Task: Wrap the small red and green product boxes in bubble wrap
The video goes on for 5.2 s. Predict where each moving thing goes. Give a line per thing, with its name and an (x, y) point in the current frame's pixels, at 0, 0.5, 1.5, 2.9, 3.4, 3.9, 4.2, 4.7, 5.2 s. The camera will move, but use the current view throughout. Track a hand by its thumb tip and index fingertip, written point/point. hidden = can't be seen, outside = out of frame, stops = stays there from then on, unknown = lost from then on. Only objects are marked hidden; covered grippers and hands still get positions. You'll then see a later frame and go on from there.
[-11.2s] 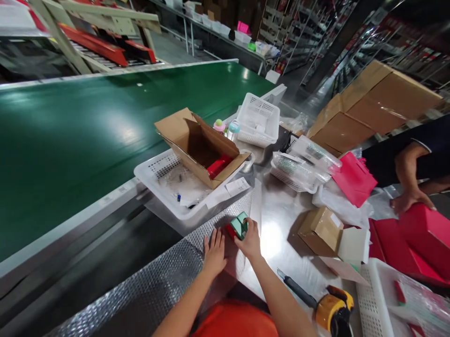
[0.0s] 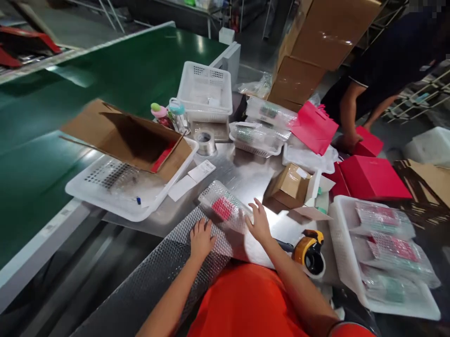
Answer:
bubble wrap sheet: (224, 213) (224, 213) (221, 214) (227, 213) (235, 211) (228, 212) (222, 214) (218, 212) (216, 213)
black utility knife: (283, 245) (277, 240) (257, 263) (276, 243) (276, 243) (276, 243) (273, 234) (275, 241) (275, 241)
left hand: (212, 234)/(209, 221) (202, 232)/(199, 216) (201, 233)/(195, 214) unknown
right hand: (246, 219)/(247, 207) (276, 248)/(272, 240) (264, 270)/(255, 252) (221, 220)/(221, 205) (216, 221)/(215, 213) (217, 227)/(220, 212) (275, 238)/(273, 229) (297, 250)/(297, 260) unknown

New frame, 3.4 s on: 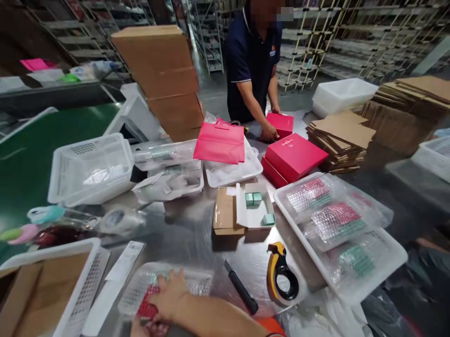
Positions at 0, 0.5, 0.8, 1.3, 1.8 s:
small red and green product boxes: (150, 301) (145, 301) (158, 297) (152, 296) (150, 300)
bubble wrap sheet: (162, 292) (146, 307) (142, 314) (137, 313) (135, 316)
black utility knife: (241, 288) (241, 288) (232, 273) (238, 279) (238, 279)
yellow and black tape dispenser: (282, 275) (282, 275) (282, 275) (276, 263) hidden
left hand: (151, 299)/(156, 308) (138, 297)/(136, 300) (156, 308)/(155, 291) (147, 317)/(152, 292) (148, 317)/(153, 302)
right hand: (151, 316)/(150, 304) (152, 327)/(155, 298) (225, 287)/(222, 274) (263, 272)/(271, 281) unknown

